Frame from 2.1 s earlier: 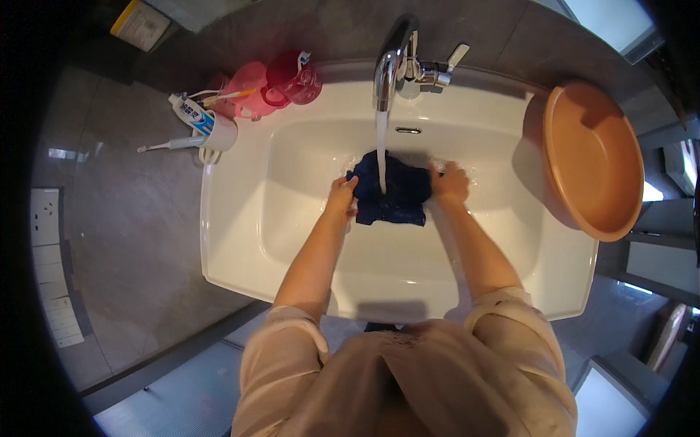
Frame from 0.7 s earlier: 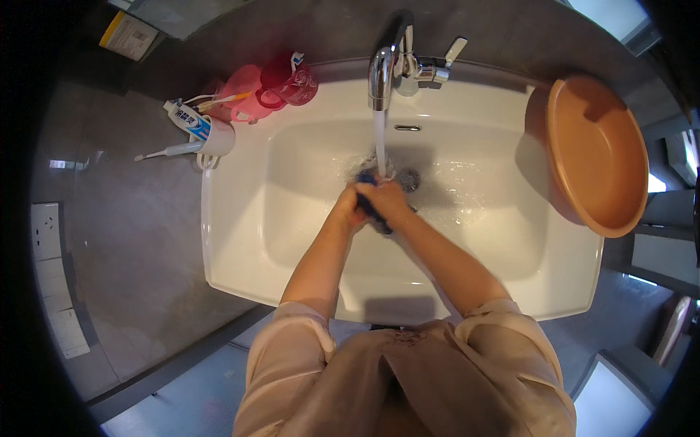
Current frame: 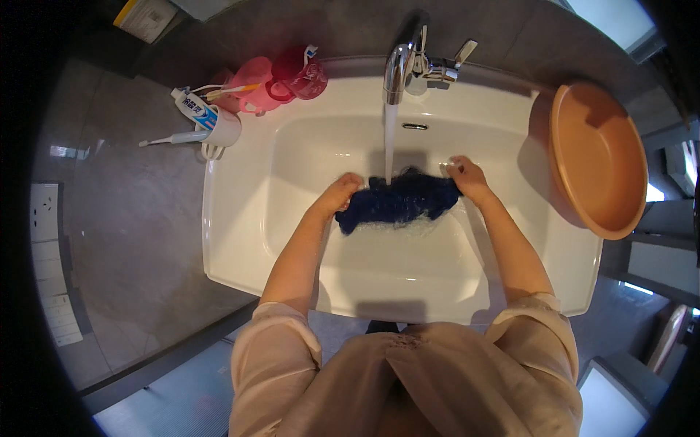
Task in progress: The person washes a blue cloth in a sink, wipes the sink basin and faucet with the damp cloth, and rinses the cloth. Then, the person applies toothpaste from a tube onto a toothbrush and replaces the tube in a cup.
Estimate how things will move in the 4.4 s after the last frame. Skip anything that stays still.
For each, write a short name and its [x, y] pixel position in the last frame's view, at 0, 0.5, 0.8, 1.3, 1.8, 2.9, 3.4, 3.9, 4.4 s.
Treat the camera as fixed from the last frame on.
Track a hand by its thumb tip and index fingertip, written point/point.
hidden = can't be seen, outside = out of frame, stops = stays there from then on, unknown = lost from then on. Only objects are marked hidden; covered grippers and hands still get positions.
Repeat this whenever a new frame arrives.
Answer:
blue cloth: [397, 201] [386, 200] [394, 188] [384, 195] [395, 188] [401, 184] stops
left hand: [360, 183]/[363, 181] [379, 166]/[397, 175] [364, 166]/[377, 174] [338, 184]/[340, 187] [346, 191]/[335, 174] [368, 165]/[379, 178] [362, 171]/[360, 172] [373, 176]/[369, 176] [384, 207]/[379, 190]
right hand: [446, 168]/[451, 160] [383, 180]/[390, 174] [406, 185]/[421, 169] [426, 162]/[434, 152] [441, 54]/[456, 49] [415, 183]/[429, 167] [419, 178]/[438, 162] [419, 172]/[432, 168] [441, 186]/[447, 181]

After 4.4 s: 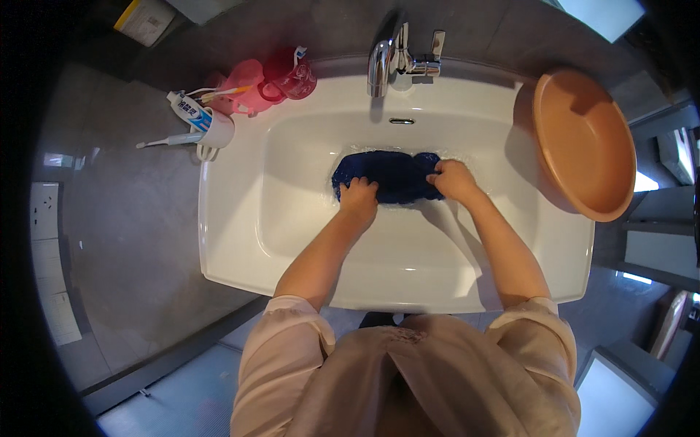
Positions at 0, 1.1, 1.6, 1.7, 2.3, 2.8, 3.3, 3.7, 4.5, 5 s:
blue cloth: [388, 176] [401, 178] [391, 147] [391, 159] [398, 184] [390, 145] [399, 189] [398, 184] [398, 207] [355, 204]
left hand: [378, 201]/[372, 185] [375, 178]/[376, 171] [344, 137]/[335, 127] [349, 152]/[341, 140] [373, 206]/[378, 198] [318, 114]/[319, 106] [368, 196]/[370, 193] [392, 164]/[385, 121] [382, 228]/[400, 190] [338, 181]/[372, 179]
right hand: [432, 178]/[438, 173] [436, 175]/[434, 171] [448, 137]/[448, 133] [440, 151]/[437, 148] [428, 201]/[426, 196] [468, 131]/[472, 128] [435, 188]/[432, 187] [389, 155]/[403, 146] [417, 166]/[389, 171] [360, 183]/[365, 184]

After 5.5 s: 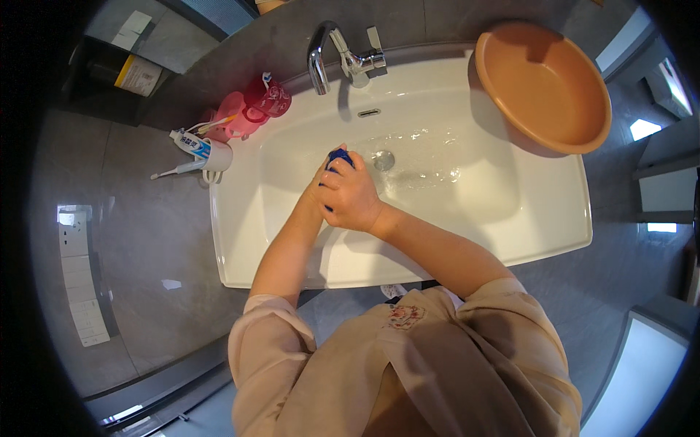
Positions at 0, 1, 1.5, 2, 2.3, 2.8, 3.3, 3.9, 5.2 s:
blue cloth: [338, 162] [341, 181] [343, 190] [341, 194] [339, 198] [342, 201] [310, 231] [234, 194] [434, 238]
left hand: [341, 147]/[360, 161] [388, 179]/[382, 180] [312, 175]/[336, 177] [333, 180]/[351, 184] [349, 174]/[347, 190] [337, 174]/[349, 185] [284, 238]/[284, 223] [242, 260]/[234, 252] [255, 249]/[241, 239]
right hand: [324, 202]/[326, 198] [336, 217]/[325, 211] [352, 169]/[348, 155] [311, 221]/[304, 216] [307, 246]/[309, 240] [363, 190]/[361, 187] [337, 232]/[332, 225] [249, 199]/[238, 191] [413, 259]/[411, 247]

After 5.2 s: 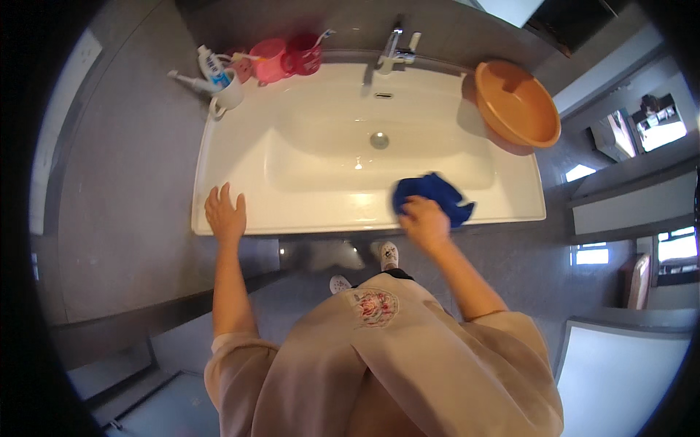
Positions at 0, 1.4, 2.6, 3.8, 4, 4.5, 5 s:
blue cloth: [433, 198] [504, 111] [498, 186] [298, 175] [297, 151] [342, 75] [385, 86]
orange plastic basin: [517, 104] [463, 124] [509, 101] stops
left hand: [239, 198]/[225, 184] [403, 150]/[404, 150] [475, 105]/[472, 106] [283, 196]/[273, 185] [281, 194]/[274, 187] [276, 199]/[274, 193] [274, 199]/[273, 195]
right hand: [412, 217]/[411, 207] [504, 117]/[515, 106] [515, 211]/[508, 196] [296, 192]/[288, 174] [292, 143]/[299, 130] [332, 72]/[342, 58] [391, 92]/[394, 76]

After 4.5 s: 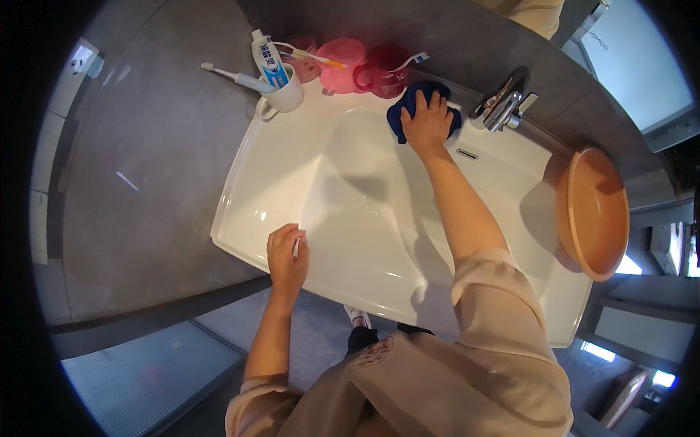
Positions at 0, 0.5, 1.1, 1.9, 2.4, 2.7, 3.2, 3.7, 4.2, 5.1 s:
blue cloth: [422, 110] [469, 140] [494, 147] [483, 130] [508, 87] [493, 111] [494, 90] [499, 89] [479, 138] [521, 160]
right hand: [411, 103]/[428, 89] [474, 149]/[482, 131] [499, 149]/[506, 134] [480, 142]/[492, 123] [525, 83]/[515, 78] [487, 117]/[501, 108] [500, 94]/[504, 84] [515, 76]/[506, 77] [502, 139]/[505, 133] [520, 156]/[528, 146]

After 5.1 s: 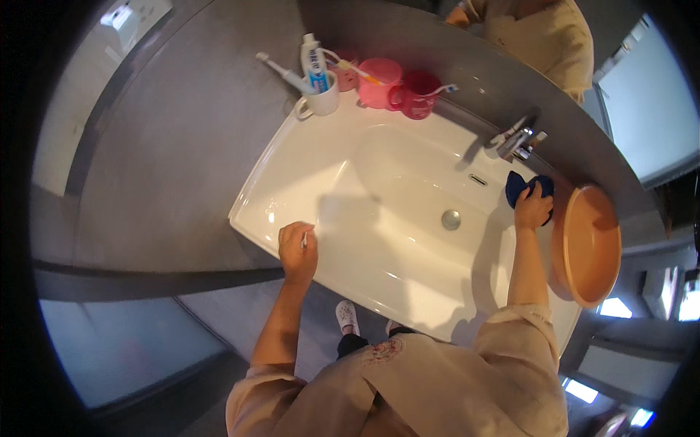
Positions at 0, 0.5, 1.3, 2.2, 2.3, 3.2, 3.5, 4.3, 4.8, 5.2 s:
blue cloth: [527, 192] [392, 148] [257, 207] [380, 294] [399, 302] [526, 323] [505, 313] [324, 235] stops
left hand: [311, 233]/[312, 229] [318, 231]/[318, 226] [262, 244]/[257, 241] [299, 211]/[288, 188] [300, 211]/[288, 188] [295, 211]/[285, 188] [296, 213]/[284, 190] [297, 241]/[294, 228] stops
right hand: [527, 188]/[536, 180] [380, 145]/[393, 132] [260, 223]/[254, 209] [380, 307]/[386, 284] [399, 314]/[406, 291] [528, 327]/[542, 320] [507, 313]/[519, 310] [472, 244]/[489, 234] [437, 218]/[440, 213] [444, 216]/[446, 208]

